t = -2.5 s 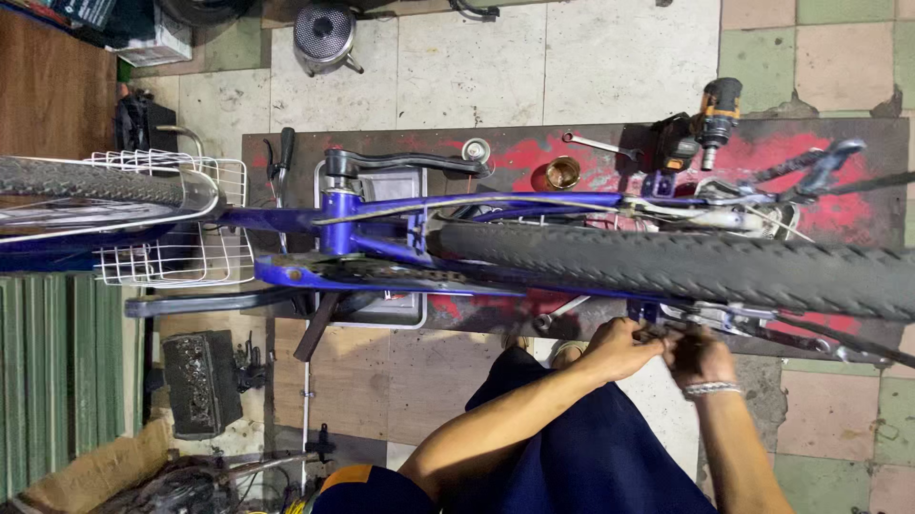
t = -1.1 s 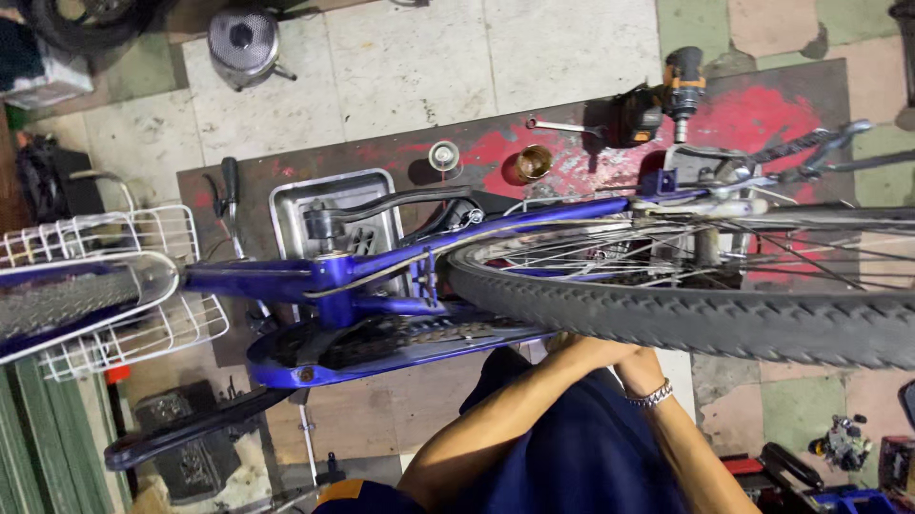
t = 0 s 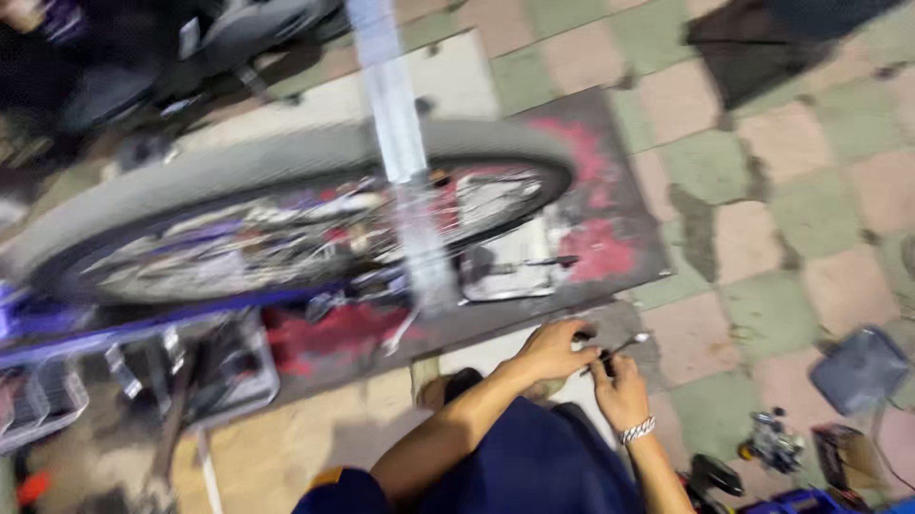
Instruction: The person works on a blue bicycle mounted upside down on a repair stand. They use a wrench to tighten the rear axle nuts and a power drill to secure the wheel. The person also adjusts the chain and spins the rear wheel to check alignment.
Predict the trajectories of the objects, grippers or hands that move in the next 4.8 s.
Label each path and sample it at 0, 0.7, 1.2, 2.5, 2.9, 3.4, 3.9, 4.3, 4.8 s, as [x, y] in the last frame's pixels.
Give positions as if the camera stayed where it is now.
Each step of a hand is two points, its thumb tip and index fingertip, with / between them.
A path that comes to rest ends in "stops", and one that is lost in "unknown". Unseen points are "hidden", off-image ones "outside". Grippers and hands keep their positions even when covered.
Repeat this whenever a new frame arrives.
silver combination wrench: [612, 353] [745, 149] outside [368, 44] [284, 94] [225, 140] [222, 143] [91, 188] [110, 225]
left hand: [598, 352]/[593, 330] [697, 195]/[674, 198] outside [362, 36]/[366, 21] [273, 87]/[278, 71] [211, 133]/[219, 117] [206, 132]/[222, 120] [100, 196]/[94, 223] [105, 230]/[126, 256]
right hand: [593, 358]/[603, 360] [777, 150]/[778, 183] outside [146, 99]/[201, 139] [70, 243]/[162, 259] [123, 262]/[177, 260] [124, 256]/[171, 267] [168, 267]/[196, 257] [198, 230]/[235, 262]

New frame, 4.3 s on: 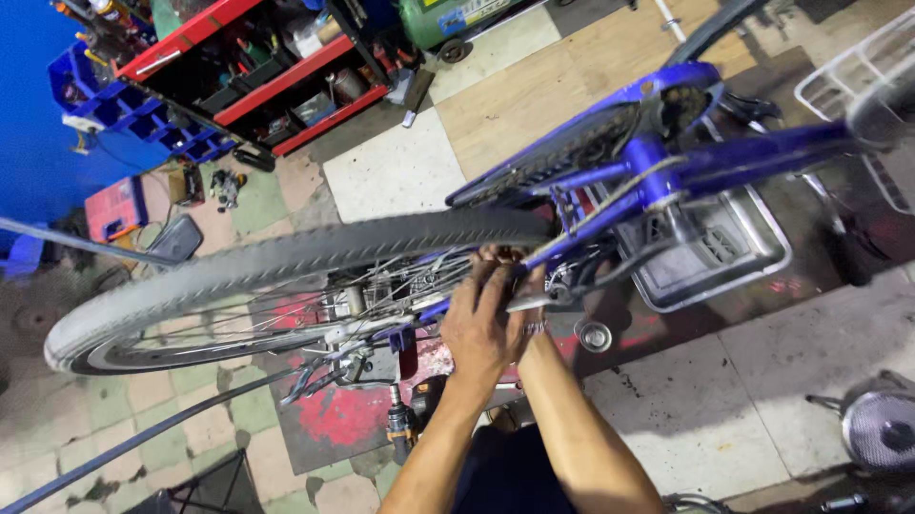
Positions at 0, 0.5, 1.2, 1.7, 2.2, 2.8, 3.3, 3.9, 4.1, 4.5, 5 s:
silver combination wrench: [523, 304] [546, 271] [546, 273] [540, 284] [541, 288] [545, 309] [521, 318] [355, 420] [340, 409] [354, 387] [364, 388]
left hand: [520, 297]/[501, 264] [556, 265]/[525, 238] [550, 271]/[522, 235] [540, 261]/[513, 241] [526, 270]/[514, 238] [523, 291]/[516, 269] [509, 286]/[493, 263] [341, 418]/[352, 422] [323, 414]/[332, 415] [339, 395]/[352, 388] [348, 397]/[360, 391]
right hand: [541, 239]/[500, 252] [559, 288]/[512, 257] [558, 274]/[518, 252] [579, 276]/[533, 282] [519, 278]/[497, 264] [519, 263]/[497, 257] [521, 262]/[503, 262] [520, 224]/[514, 244] stops

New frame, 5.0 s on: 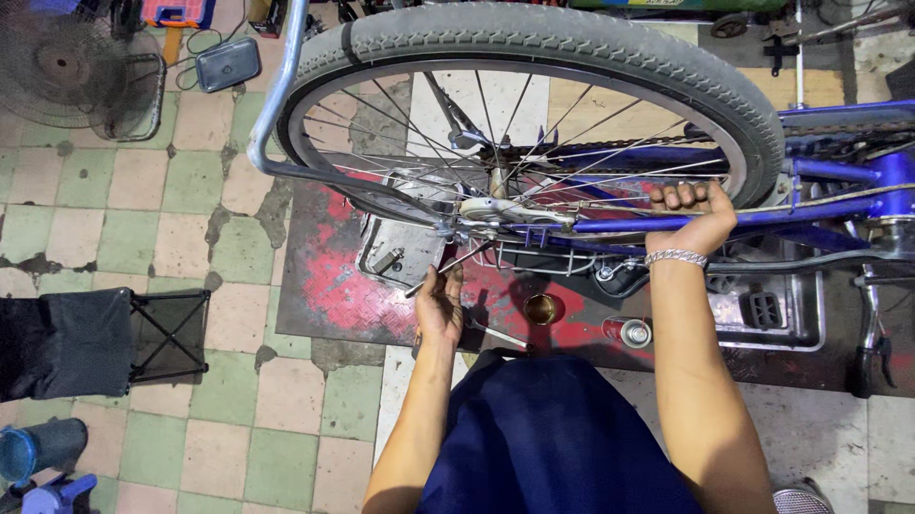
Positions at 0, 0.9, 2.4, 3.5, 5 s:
silver combination wrench: [448, 267] [449, 267] [544, 275] [533, 274] [483, 281]
left hand: [430, 268]/[442, 268] [446, 266]/[446, 256] [582, 294]/[592, 300] [570, 288]/[574, 292] [489, 292]/[485, 290]

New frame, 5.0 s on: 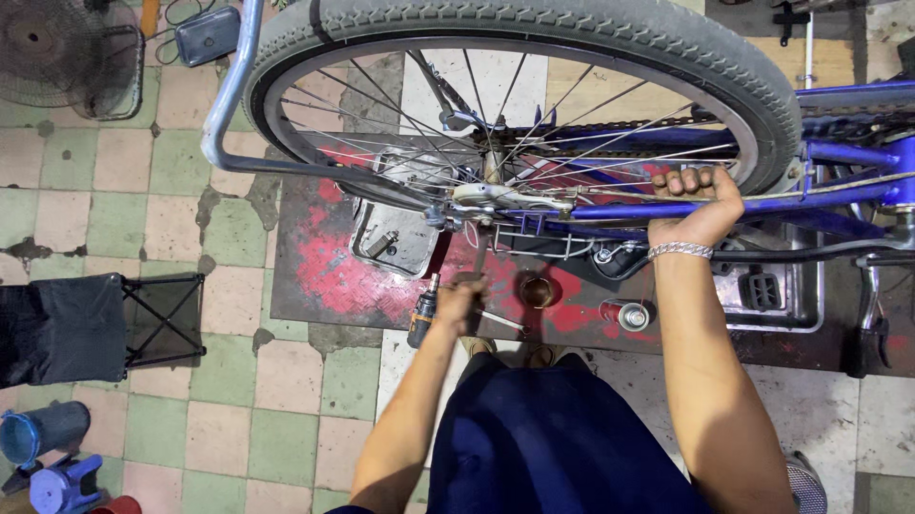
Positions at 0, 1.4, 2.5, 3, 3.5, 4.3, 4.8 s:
silver combination wrench: [479, 268] [484, 280] [686, 230] [526, 279] [532, 254] [532, 241] [527, 238]
left hand: [485, 279]/[480, 277] [497, 245]/[498, 256] [703, 202]/[692, 204] [518, 252]/[518, 270] [515, 247]/[516, 246] [490, 234]/[500, 236] [493, 232]/[492, 235]
right hand: [721, 166]/[708, 183] [710, 174]/[697, 170] [644, 235]/[645, 226] [593, 259]/[586, 262] [559, 268]/[565, 259] [564, 252]/[567, 242] [547, 247]/[567, 258]

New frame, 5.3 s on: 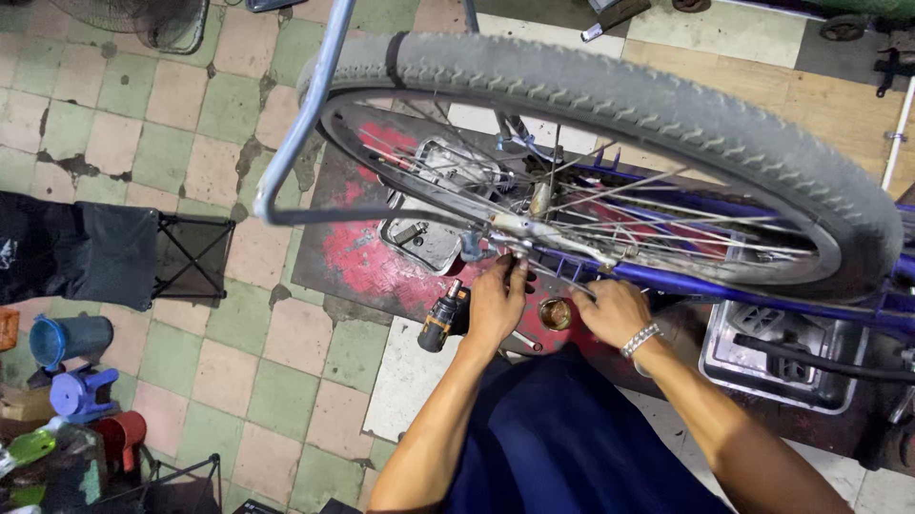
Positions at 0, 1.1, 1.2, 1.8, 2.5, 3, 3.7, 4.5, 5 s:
silver combination wrench: [558, 277] [542, 285] [555, 288] [564, 284] [558, 277] [532, 271] [559, 286] [555, 277] [562, 275]
left hand: [524, 261]/[523, 263] [523, 263]/[515, 270] [522, 264]/[520, 270] [516, 253]/[532, 272] [524, 256]/[528, 263] [525, 253]/[509, 260] [523, 257]/[529, 265] [514, 267]/[504, 238] [539, 243]/[541, 232]
right hand: [573, 293]/[585, 304] [545, 297]/[557, 314] [565, 303]/[581, 318] [594, 311]/[609, 329] [575, 298]/[591, 304] [538, 284]/[538, 275] [572, 301]/[594, 319] [576, 297]/[609, 320] [578, 314]/[601, 316]

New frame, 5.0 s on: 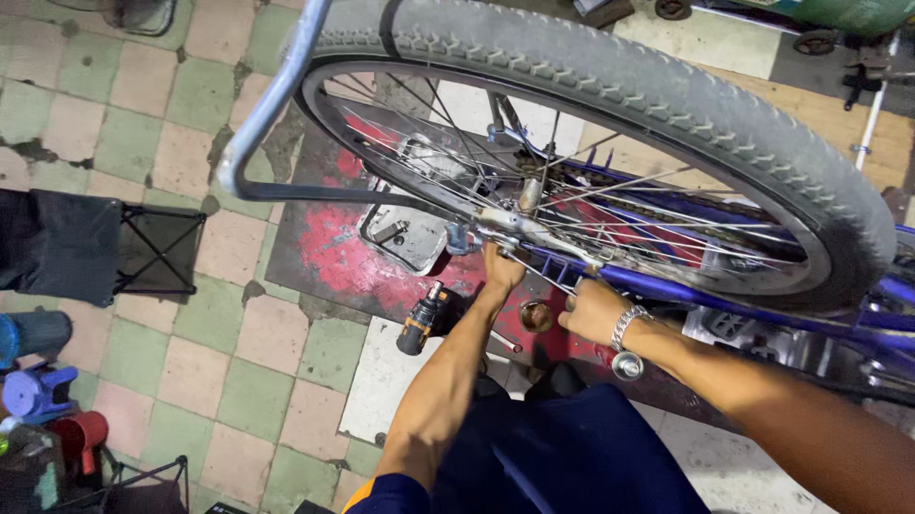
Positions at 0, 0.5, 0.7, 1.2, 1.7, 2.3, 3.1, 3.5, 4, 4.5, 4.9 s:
silver combination wrench: [546, 278] [520, 286] [518, 296] [546, 287] [544, 280] [538, 278] [531, 277] [534, 277] [526, 272] [523, 263] [521, 259]
left hand: [523, 246]/[525, 235] [531, 259]/[527, 242] [522, 259]/[520, 248] [525, 253]/[522, 244] [526, 254]/[522, 243] [528, 249]/[525, 241] [563, 293]/[500, 242] [557, 279]/[502, 234] [553, 273]/[497, 244] [545, 265]/[503, 246] [528, 262]/[511, 251]
right hand: [562, 318]/[584, 320] [523, 297]/[548, 296] [524, 310]/[543, 320] [562, 304]/[587, 327] [550, 291]/[581, 317] [545, 306]/[569, 315] [552, 298]/[554, 288] [550, 296]/[554, 278] [543, 309]/[529, 298] [533, 294]/[516, 278] [522, 295]/[516, 259]

